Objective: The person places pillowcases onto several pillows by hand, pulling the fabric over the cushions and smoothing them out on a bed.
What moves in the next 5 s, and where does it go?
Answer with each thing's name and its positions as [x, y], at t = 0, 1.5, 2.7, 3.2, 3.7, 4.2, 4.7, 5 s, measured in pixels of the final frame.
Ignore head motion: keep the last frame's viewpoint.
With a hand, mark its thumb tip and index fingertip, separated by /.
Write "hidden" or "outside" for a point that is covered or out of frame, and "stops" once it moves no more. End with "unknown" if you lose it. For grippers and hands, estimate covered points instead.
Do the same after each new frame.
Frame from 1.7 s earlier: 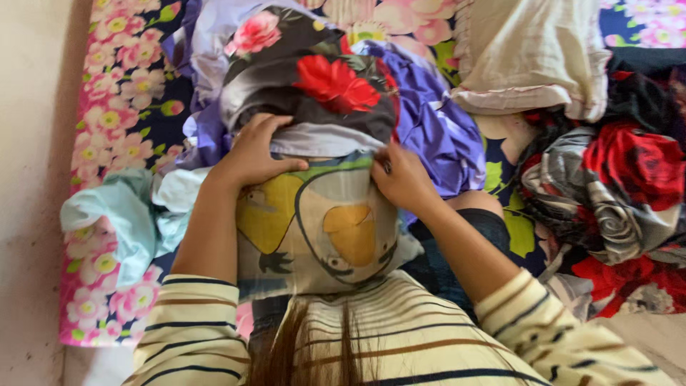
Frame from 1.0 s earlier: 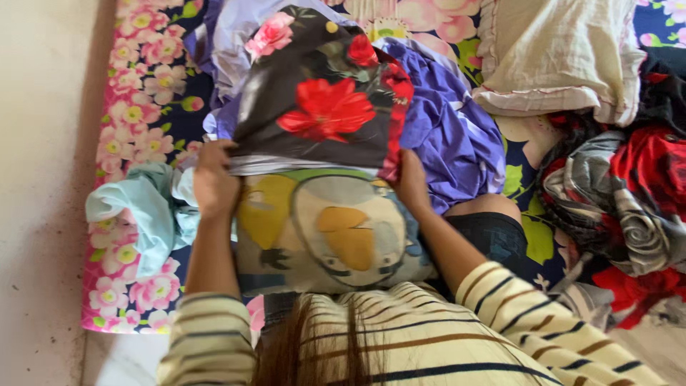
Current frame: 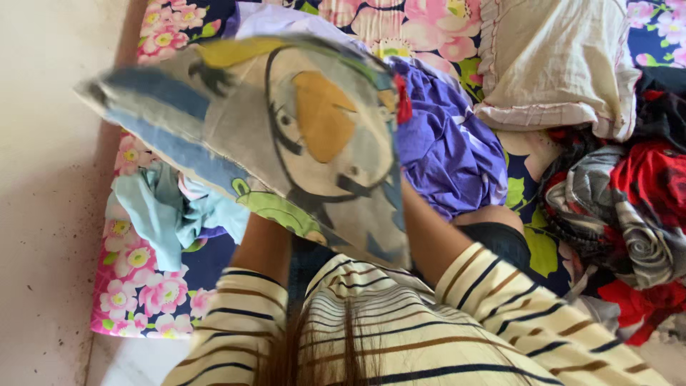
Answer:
Angry Birds print pillow: [289, 139] [343, 35] outside outside outside [389, 126] [379, 138] [390, 157]
dark grey pillowcase with red and pink flowers: [400, 99] [352, 115] [307, 99] [385, 89] [410, 21] [423, 70] [426, 61] [423, 77]
left hand: [268, 134]/[290, 132] [300, 132]/[290, 105] [217, 94]/[198, 61] [325, 51]/[338, 38] outside [326, 117]/[338, 109] [333, 110]/[337, 110] [333, 112]/[329, 115]
right hand: [359, 138]/[348, 137] [452, 66]/[451, 66] [368, 109]/[396, 77] [406, 1]/outside outside [394, 168]/[386, 138] [417, 91]/[438, 64] [471, 148]/[475, 151]

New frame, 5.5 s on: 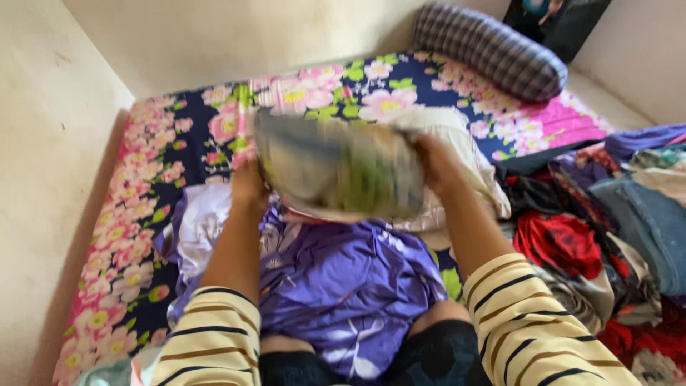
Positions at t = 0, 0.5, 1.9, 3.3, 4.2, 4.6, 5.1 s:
Angry Birds print pillow: [338, 166] [323, 122] [320, 258] hidden hidden hidden hidden
dark grey pillowcase with red and pink flowers: [327, 214] [329, 184] [358, 219] [338, 246] [342, 252] [337, 250] [343, 237]
left hand: [254, 155]/[262, 161] [193, 50]/[202, 60] [256, 218]/[254, 223] [267, 333]/[272, 336] [271, 326]/[278, 331] [270, 283]/[284, 278] [280, 305]/[290, 299]
right hand: [422, 142]/[409, 145] [441, 56]/[433, 72] [334, 262]/[341, 239] [285, 352]/[289, 332] [324, 378]/[350, 363] [318, 374]/[330, 357] [240, 280]/[223, 270]

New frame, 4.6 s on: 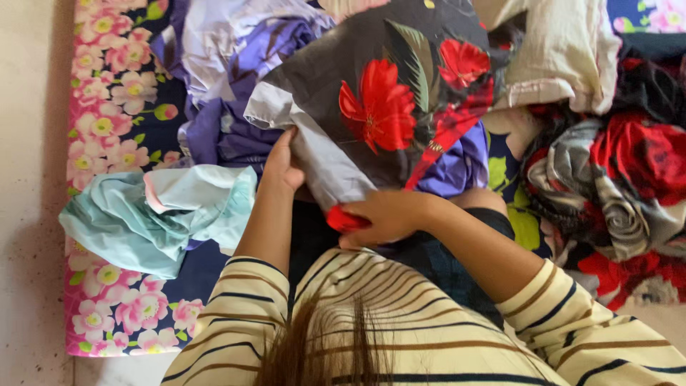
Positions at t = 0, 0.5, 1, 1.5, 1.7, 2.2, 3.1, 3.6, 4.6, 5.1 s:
dark grey pillowcase with red and pink flowers: [386, 102] [395, 85] [396, 86] [395, 73] [395, 76] [392, 82] [395, 96] [397, 112] [432, 112] [428, 110]
left hand: [294, 125]/[310, 124] [304, 152]/[314, 148] [263, 108]/[279, 104] [274, 103]/[277, 84] [264, 105]/[265, 91] [252, 131]/[252, 135] [294, 100]/[282, 100] [286, 103]/[286, 105] [381, 140]/[381, 132] [413, 99]/[397, 54]
right hand: [345, 231]/[357, 216] [261, 113]/[240, 96] [317, 101]/[314, 89] [267, 128]/[261, 124] [259, 132]/[253, 132] [287, 130]/[273, 107] [407, 158]/[398, 146] [433, 188]/[439, 196] [423, 21]/outside [448, 70]/[470, 36]

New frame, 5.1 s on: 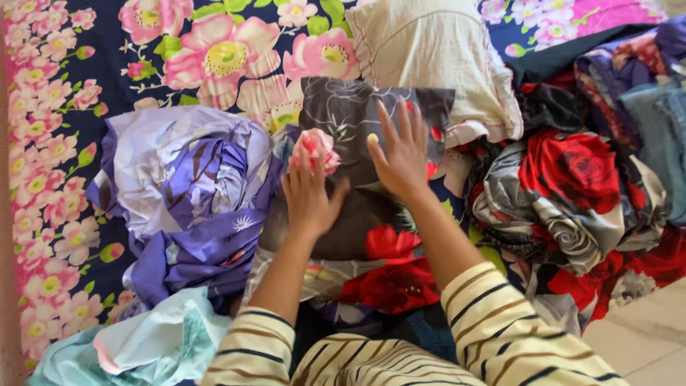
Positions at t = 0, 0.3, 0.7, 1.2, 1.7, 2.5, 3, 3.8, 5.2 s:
dark grey pillowcase with red and pink flowers: [359, 193] [355, 192] [330, 184] [186, 168] [234, 242] [240, 231] [253, 213] [443, 32] [424, 38]
cream ruffled pillow: [434, 59] [434, 59] [434, 59] [434, 59] [434, 59] [434, 59] [434, 59] [434, 59] [493, 119]
left hand: [342, 186]/[314, 154] [321, 195]/[285, 171] [268, 136]/[246, 131] [212, 262]/[210, 235] [208, 165]/[170, 139] [182, 271]/[137, 270] [139, 266]/[146, 273] [428, 17]/outside [396, 121]/[385, 102]
right hand: [366, 153]/[375, 120] [386, 192]/[417, 168] [362, 226]/[385, 192] [347, 222]/[357, 193] [243, 162]/[237, 121] [326, 210]/[350, 174] [360, 184]/[347, 181] [425, 122]/[417, 124] [453, 88]/[434, 94]

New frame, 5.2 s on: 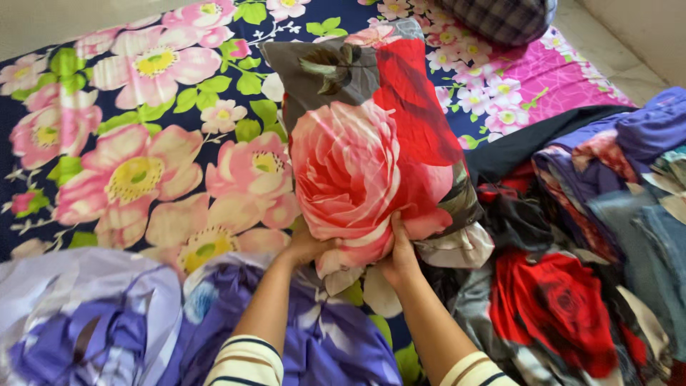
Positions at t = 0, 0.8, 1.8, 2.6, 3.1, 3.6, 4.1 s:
dark grey pillowcase with red and pink flowers: [364, 145] [340, 49] [303, 76] hidden hidden hidden hidden
cream ruffled pillow: [450, 244] [383, 112] [337, 68] hidden hidden hidden hidden
purple and lavender sheet: [193, 327] [193, 327] [193, 327] [193, 327] [181, 365] outside outside
left hand: [341, 242]/[330, 212] [289, 162]/[235, 154] [293, 159]/[238, 152] [336, 306]/[300, 269] outside/[301, 382] outside outside
right hand: [399, 213]/[382, 208] [347, 85]/[339, 91] [297, 187]/[299, 163] [392, 344]/[408, 302] [357, 349]/[348, 340] outside outside

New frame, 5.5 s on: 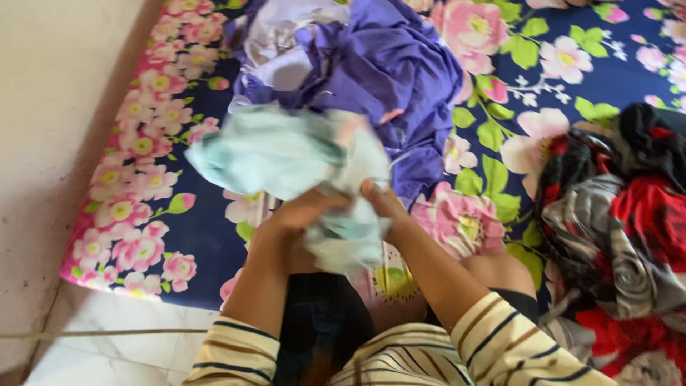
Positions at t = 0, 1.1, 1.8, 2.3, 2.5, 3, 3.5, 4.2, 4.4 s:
purple and lavender sheet: [354, 75] [277, 26] [235, 36] stops
light blue pillowcase: [305, 172] [464, 179] [439, 108] [450, 35] [487, 106] [485, 165] [536, 371] [513, 348] outside
left hand: [338, 206]/[340, 203] [324, 69]/[261, 35] [400, 37]/[364, 15] [387, 59]/[350, 53] [383, 58]/[345, 67] [387, 54]/[349, 54] [390, 58]/[350, 43] [388, 50]/[350, 29] [384, 51]/[351, 26]
right hand: [363, 188]/[383, 158] [467, 176]/[466, 174] [402, 91]/[424, 78] [459, 17]/[467, 1] [496, 112]/[497, 108] [458, 77]/[467, 71] [512, 327]/[534, 350] [502, 342]/[511, 360] outside

